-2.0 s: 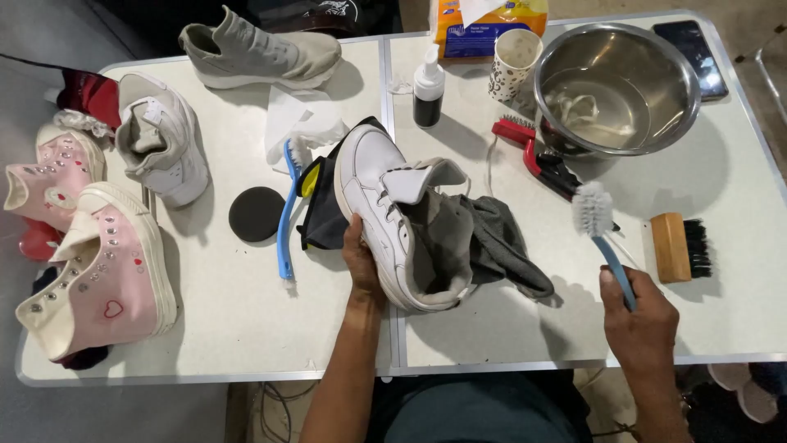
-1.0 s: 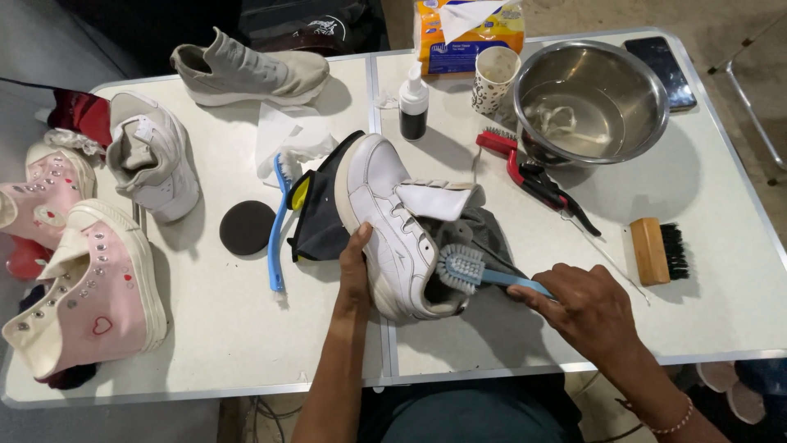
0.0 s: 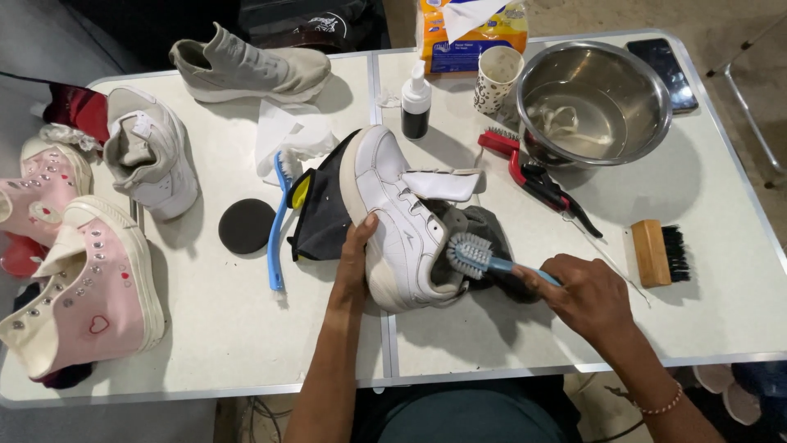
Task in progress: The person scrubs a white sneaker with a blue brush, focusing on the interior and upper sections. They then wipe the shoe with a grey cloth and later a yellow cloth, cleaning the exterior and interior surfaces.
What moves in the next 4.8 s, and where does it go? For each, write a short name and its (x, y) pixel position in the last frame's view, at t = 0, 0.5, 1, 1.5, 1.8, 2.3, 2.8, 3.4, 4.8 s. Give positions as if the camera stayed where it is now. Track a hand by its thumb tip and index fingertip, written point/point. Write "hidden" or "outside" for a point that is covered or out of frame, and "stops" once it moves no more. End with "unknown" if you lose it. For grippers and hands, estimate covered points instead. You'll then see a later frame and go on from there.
light blue brush with round white head: (505, 266) (501, 267) (514, 264) (494, 264) (498, 276) (496, 280) (499, 266) (498, 259) (480, 267)
left hand: (374, 209)/(381, 199) (358, 218)/(373, 208) (361, 215)/(381, 205) (363, 218)/(385, 208) (372, 221)/(393, 208) (367, 219)/(389, 207) (372, 217)/(395, 209) (374, 215)/(393, 208) (373, 208)/(394, 204)
right hand: (522, 273)/(549, 290) (518, 269)/(547, 291) (527, 270)/(552, 291) (508, 278)/(534, 278) (514, 274)/(540, 298) (514, 278)/(545, 312) (526, 277)/(529, 274) (510, 262)/(523, 294) (489, 263)/(518, 290)

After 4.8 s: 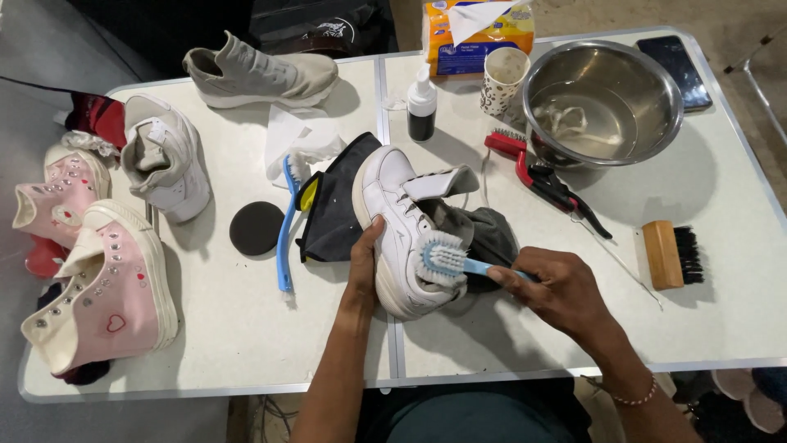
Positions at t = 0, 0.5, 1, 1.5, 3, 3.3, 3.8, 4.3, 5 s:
white leather sneaker with loose tongue: (407, 234) (406, 233) (407, 233) (406, 233) (407, 233) (407, 230) (413, 232) (409, 231) (424, 237)
light blue brush with round white head: (483, 269) (488, 257) (483, 248) (482, 252) (492, 280) (512, 280) (494, 286) (507, 286) (521, 297)
left hand: (377, 211)/(399, 206) (377, 214)/(396, 209) (378, 212)/(398, 207) (377, 212)/(398, 208) (377, 215)/(398, 208) (382, 226)/(394, 212) (395, 240)/(393, 207) (386, 235)/(393, 205) (401, 244)/(403, 210)
right hand: (492, 266)/(522, 293) (497, 259)/(524, 266) (494, 251)/(517, 264) (492, 257)/(519, 275) (505, 273)/(538, 308) (527, 289)/(573, 314) (484, 298)/(530, 308) (513, 300)/(561, 306) (488, 309)/(529, 310)

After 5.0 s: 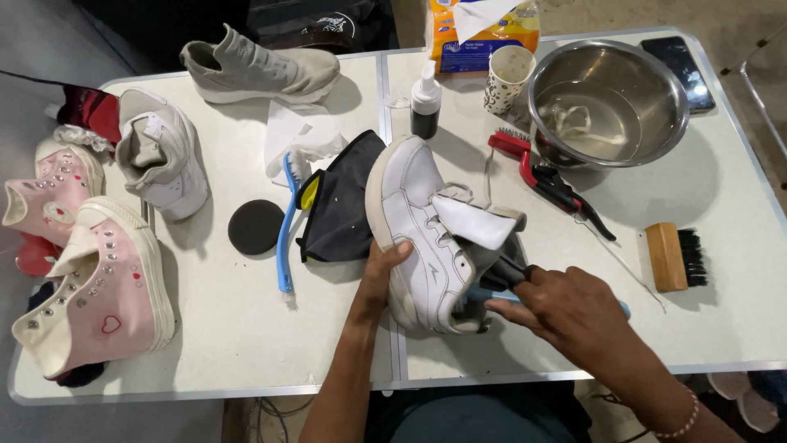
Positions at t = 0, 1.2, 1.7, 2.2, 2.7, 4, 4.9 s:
white leather sneaker with loose tongue: (430, 237) (420, 233) (417, 232) (414, 232) (419, 233) (429, 243) (435, 254)
light blue brush with round white head: (529, 299) (520, 276) (525, 256) (525, 261) (520, 276) (512, 202) (519, 225)
left hand: (408, 245)/(408, 210) (402, 240)/(399, 202) (399, 237)/(398, 201) (395, 235)/(394, 199) (399, 235)/(399, 204) (411, 238)/(416, 214) (405, 237)/(425, 232)
right hand: (495, 311)/(537, 313) (513, 291)/(566, 300) (536, 263)/(578, 283) (536, 271)/(579, 289) (528, 289)/(570, 300) (519, 213)/(573, 226) (519, 232)/(542, 249)

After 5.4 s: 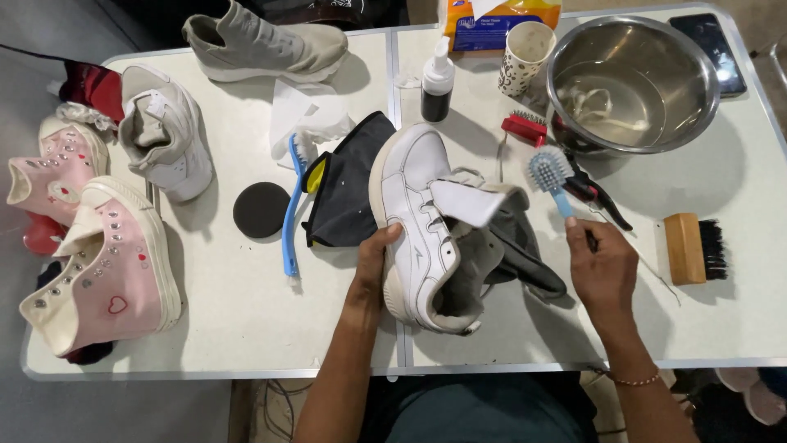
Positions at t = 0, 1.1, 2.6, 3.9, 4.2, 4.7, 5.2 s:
white leather sneaker with loose tongue: (430, 230) (428, 224) (429, 225) (417, 217) (419, 219) (424, 213) (438, 232)
light blue brush with round white head: (564, 207) (580, 237) stops
grey cloth: (520, 249) (504, 234) (501, 274) (554, 262) (492, 253) (525, 261) (496, 258)
left hand: (398, 222)/(422, 216) (392, 211)/(417, 204) (411, 221)/(413, 197) (382, 203)/(398, 188) (393, 209)/(411, 191) (410, 211)/(417, 187) (423, 219)/(423, 203)
right hand: (572, 220)/(571, 228) (503, 262)/(510, 229) (510, 260)/(497, 267) (566, 282)/(565, 261) (452, 302)/(500, 248) (506, 252)/(520, 218) (464, 263)/(483, 254)

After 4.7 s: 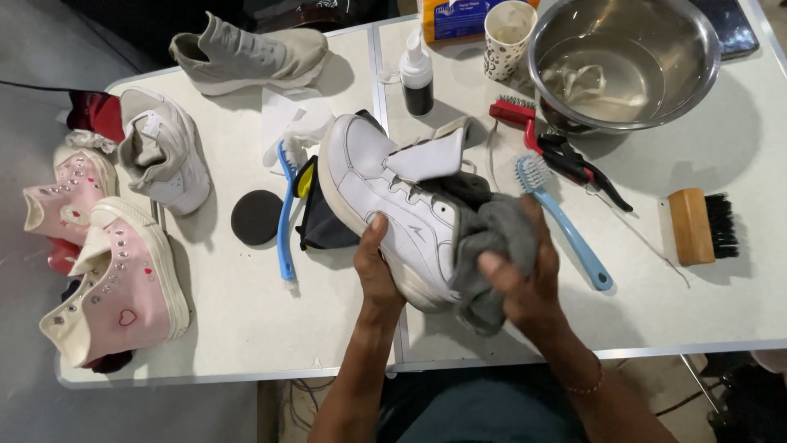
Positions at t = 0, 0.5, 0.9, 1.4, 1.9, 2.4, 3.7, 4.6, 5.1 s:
white leather sneaker with loose tongue: (396, 214) (411, 232) (410, 235) (420, 243) (427, 240) (391, 277) (410, 254) (397, 206) (398, 210)
light blue brush with round white head: (564, 223) (564, 223) (564, 223) (564, 223) (564, 223) (564, 223) (554, 216) (447, 230) (449, 198)
grey cloth: (492, 256) (453, 257) (426, 275) (432, 288) (491, 292) (449, 292) (473, 180) stops
left hand: (378, 214)/(390, 188) (389, 222)/(399, 203) (402, 281)/(364, 240) (400, 283)/(402, 272) (405, 295)/(405, 288) (392, 340)/(384, 345) (364, 269)/(395, 244) (344, 199)/(374, 176) (318, 206)/(375, 175)
right hand: (476, 248)/(489, 212) (422, 264)/(444, 253) (378, 316)/(405, 273) (397, 308)/(422, 278) (559, 294)/(546, 293) (433, 316)/(450, 280) (557, 244)/(577, 218) (470, 232)/(464, 241) (465, 181)/(471, 205)

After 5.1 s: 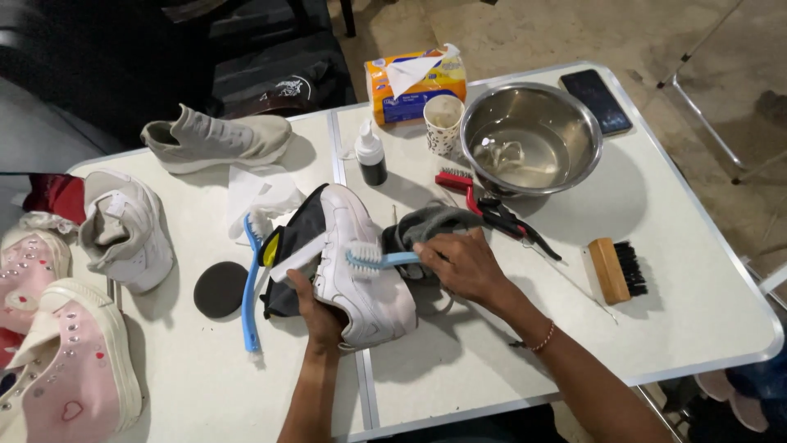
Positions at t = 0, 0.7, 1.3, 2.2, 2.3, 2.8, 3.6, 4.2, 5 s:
white leather sneaker with loose tongue: (360, 271) (359, 269) (360, 268) (357, 268) (355, 268) (355, 269) (347, 275) (351, 282) (364, 293)
light blue brush with round white head: (403, 258) (400, 243) (408, 256) (420, 255) (416, 259) (408, 249) (424, 285) (479, 283) (419, 257)
left hand: (285, 272)/(338, 241) (300, 261)/(342, 243) (302, 258)/(347, 240) (298, 259)/(339, 242) (297, 258)/(341, 240) (297, 259)/(342, 237) (281, 261)/(332, 236) (367, 281)/(367, 277) (385, 276)/(385, 251)
right hand: (416, 243)/(424, 263) (412, 241)/(421, 244) (413, 254)/(455, 252) (413, 265)/(422, 256) (414, 271)/(423, 258) (398, 258)/(432, 259) (414, 285)/(443, 301) (488, 296)/(493, 287) (432, 263)/(417, 253)

